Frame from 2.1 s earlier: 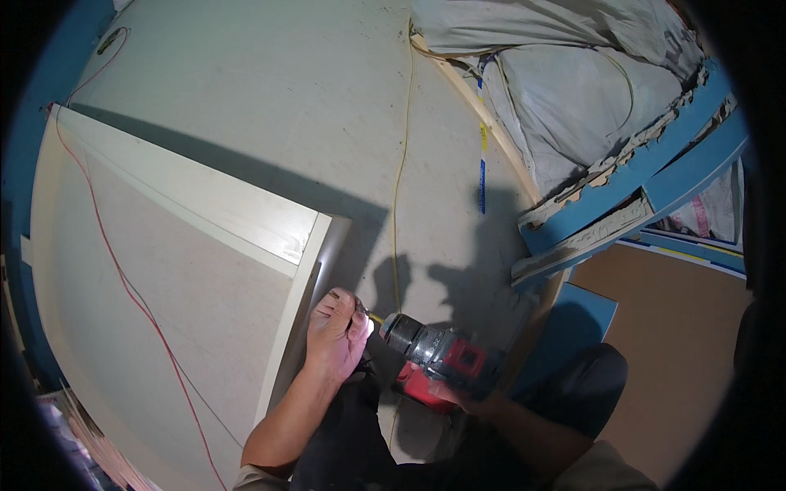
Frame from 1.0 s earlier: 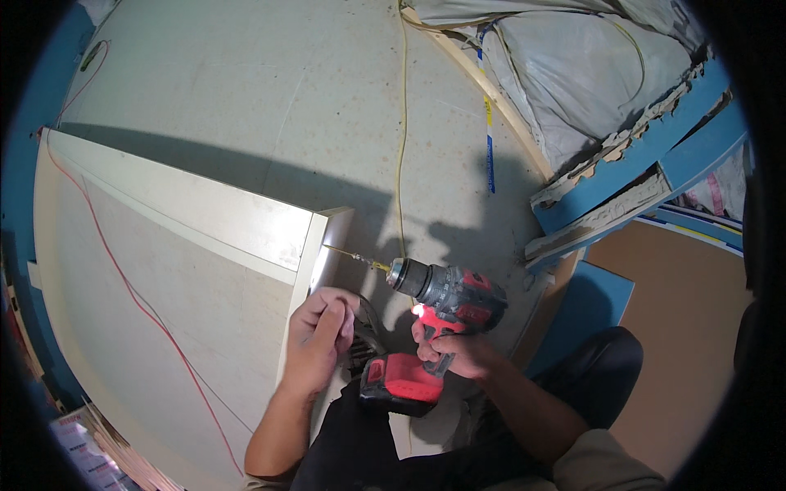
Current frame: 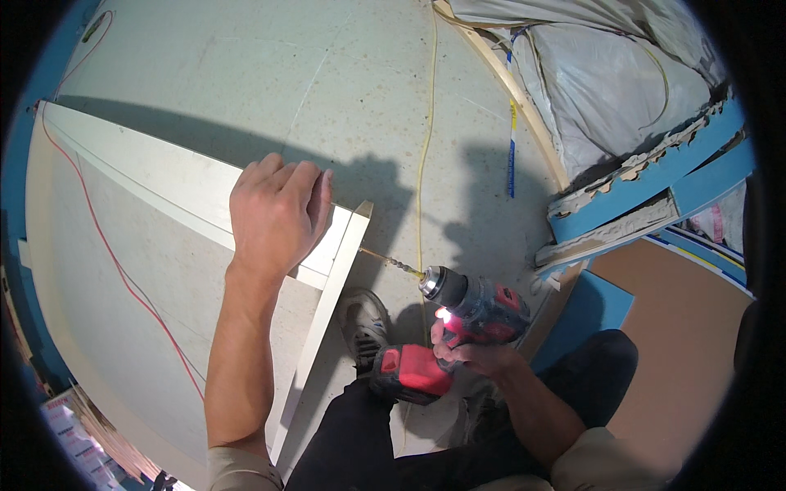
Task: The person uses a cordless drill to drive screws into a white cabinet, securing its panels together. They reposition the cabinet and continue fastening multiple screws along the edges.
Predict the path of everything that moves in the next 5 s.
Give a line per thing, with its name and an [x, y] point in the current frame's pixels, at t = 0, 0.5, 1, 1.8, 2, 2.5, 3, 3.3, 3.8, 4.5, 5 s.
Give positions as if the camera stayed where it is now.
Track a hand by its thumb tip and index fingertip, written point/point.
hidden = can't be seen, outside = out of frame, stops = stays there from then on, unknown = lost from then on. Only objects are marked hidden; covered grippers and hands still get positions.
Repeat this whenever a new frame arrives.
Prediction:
red and grey cordless drill: [469, 319] [467, 318] [467, 310] [466, 311] [466, 311] [460, 312] [455, 308] [456, 311] [454, 310] [461, 311] [448, 304]
left hand: [323, 175]/[309, 192] [316, 192]/[314, 198] [317, 196]/[317, 198] [316, 198]/[317, 197] [320, 199]/[317, 198] [314, 195]/[315, 197] [318, 198]/[314, 200] [315, 199]/[313, 199] stops
right hand: [453, 359]/[440, 337] [443, 354]/[439, 334] [449, 353]/[443, 335] [443, 347]/[435, 324] [441, 346]/[435, 326] [436, 348]/[429, 327] [434, 344]/[429, 325] [432, 338]/[426, 319] [430, 337]/[424, 317] [441, 327]/[431, 310] [432, 334]/[423, 304]

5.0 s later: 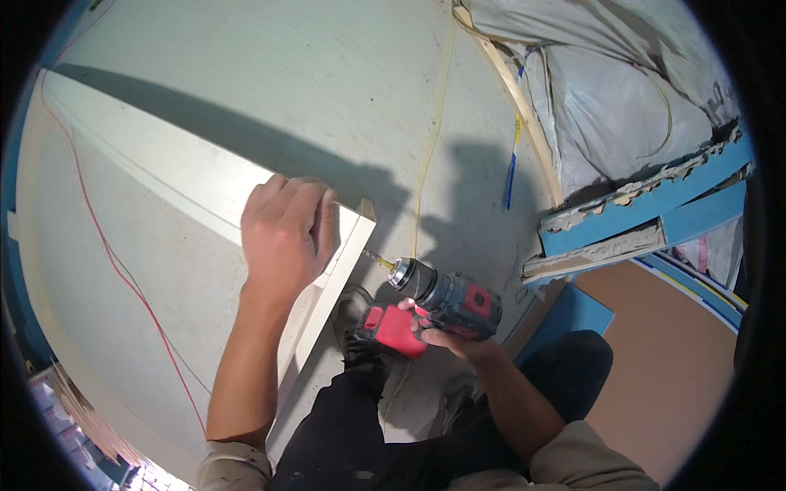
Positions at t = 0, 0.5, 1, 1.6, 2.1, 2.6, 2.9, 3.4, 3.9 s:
red and grey cordless drill: [442, 307] [588, 336] [592, 404] hidden hidden hidden hidden hidden hidden
left hand: [324, 195]/[322, 198] [303, 359]/[288, 348] [317, 370]/[298, 358] unknown
right hand: [424, 335]/[418, 305] [549, 370]/[561, 321] [561, 439]/[565, 412] unknown

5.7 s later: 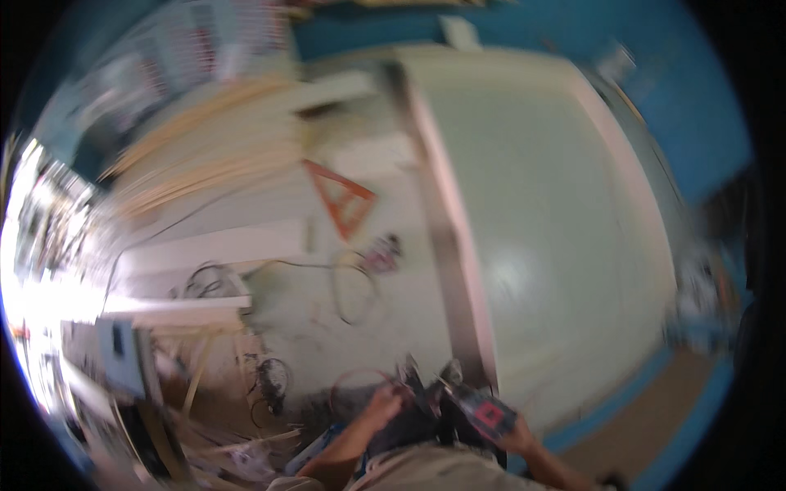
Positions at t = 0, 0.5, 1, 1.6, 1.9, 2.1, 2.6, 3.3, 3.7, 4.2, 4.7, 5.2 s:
red and grey cordless drill: [485, 414] [511, 447] [510, 436] [513, 423] [492, 428] [488, 427] [499, 421] [494, 418] stops
long brass screw: hidden hidden hidden hidden [519, 398] [516, 400] [529, 392] [501, 390] stops
left hand: [408, 392]/[412, 397] [445, 399]/[444, 404] [523, 380]/[522, 388] [530, 384]/[526, 389] [521, 393]/[520, 400] [519, 398]/[515, 402] [530, 395]/[527, 399] [499, 392]/[498, 396] [500, 389]/[499, 392] [499, 388]/[498, 391] [501, 384]/[499, 388] [497, 392]/[494, 395]
right hand: [483, 428]/[479, 415] [506, 456]/[518, 439] [500, 444]/[518, 432] [508, 424]/[517, 422] [490, 426]/[497, 424] [486, 426]/[491, 424] [492, 419]/[499, 417] [488, 423]/[489, 416] stops

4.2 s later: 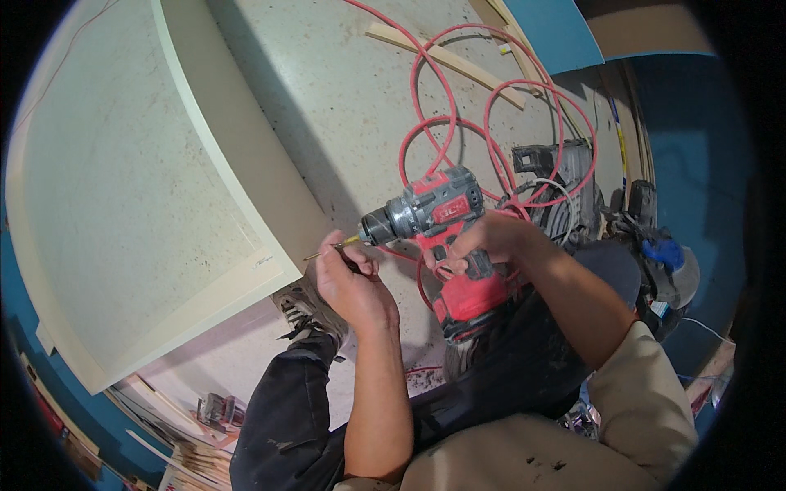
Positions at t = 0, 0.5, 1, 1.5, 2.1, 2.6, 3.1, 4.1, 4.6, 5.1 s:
red and grey cordless drill: [440, 223] [436, 216] [433, 220] [428, 218] [438, 215] [434, 223] [428, 228] [409, 232] [401, 234] [418, 236]
long brass screw: [312, 257] [311, 257] [313, 257] [309, 257] [315, 261] [314, 265] [311, 267] [299, 265] stops
left hand: [322, 247]/[339, 236] [307, 247]/[326, 239] [336, 259]/[352, 259] [220, 344]/[194, 321] [265, 302]/[258, 277] [269, 303]/[259, 283] [266, 305]/[259, 282] [259, 304]/[255, 279] [253, 306]/[253, 280] [263, 315]/[254, 290]
right hand: [462, 266]/[431, 256] [458, 258]/[442, 252] [455, 261]/[440, 255] [446, 254]/[430, 251] [454, 261]/[444, 252] [451, 266]/[434, 257] [445, 269]/[424, 258] [431, 277]/[419, 267] [427, 275]/[409, 267] [439, 277]/[400, 249]

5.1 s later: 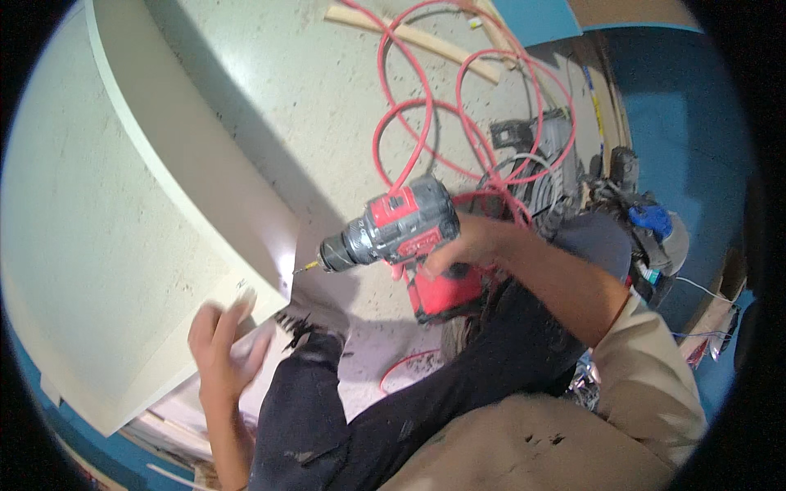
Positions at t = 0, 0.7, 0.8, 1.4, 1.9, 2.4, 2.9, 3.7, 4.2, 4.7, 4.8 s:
red and grey cordless drill: [405, 236] [437, 235] [429, 243] [422, 319] [419, 317] [435, 284] [423, 222] [397, 188] stops
long brass screw: hidden hidden [344, 309] [320, 274] [315, 274] [321, 256] [315, 239] [308, 219] stops
left hand: [258, 340]/[244, 318] [341, 294]/[348, 279] [338, 292]/[344, 276] [330, 276]/[326, 266] [324, 272]/[320, 267] [323, 246]/[326, 250] [328, 214]/[336, 210] [310, 209]/[320, 204] stops
right hand: [433, 276]/[388, 251] [425, 276]/[419, 257] [422, 285]/[416, 265] [430, 355]/[420, 337] [431, 350]/[420, 333] [435, 322]/[419, 301] [428, 251]/[410, 246] [405, 204]/[387, 201] stops

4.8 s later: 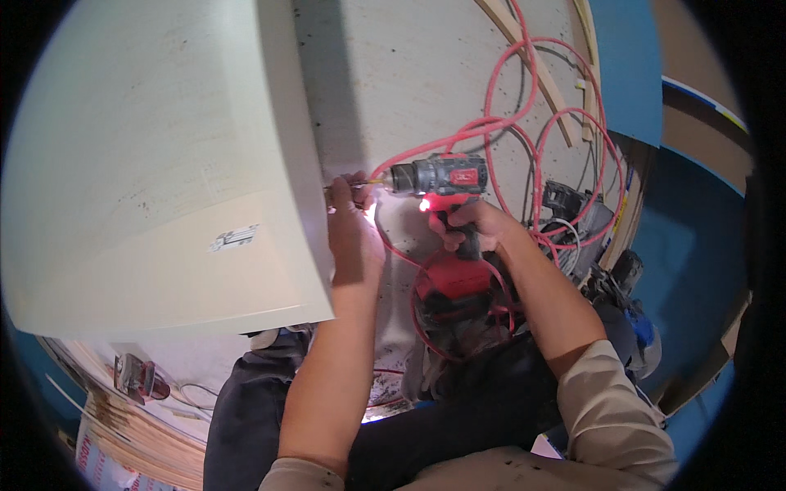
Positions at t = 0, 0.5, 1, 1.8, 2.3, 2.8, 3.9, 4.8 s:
red and grey cordless drill: [445, 199] [443, 197] [439, 195] [437, 189] [442, 190] [434, 188] [422, 193] [426, 193]
left hand: [337, 180]/[351, 174] [327, 179]/[342, 176] [353, 225]/[364, 230] [152, 291]/[157, 263] [182, 298]/[179, 261] [196, 293]/[181, 261] [200, 298]/[180, 264] [196, 286]/[197, 262]
right hand: [454, 222]/[427, 207] [447, 222]/[425, 205] [444, 217]/[418, 203] [446, 214]/[422, 202] [452, 216]/[422, 205] [448, 213]/[417, 203] [436, 216]/[406, 207] [430, 220]/[408, 211]

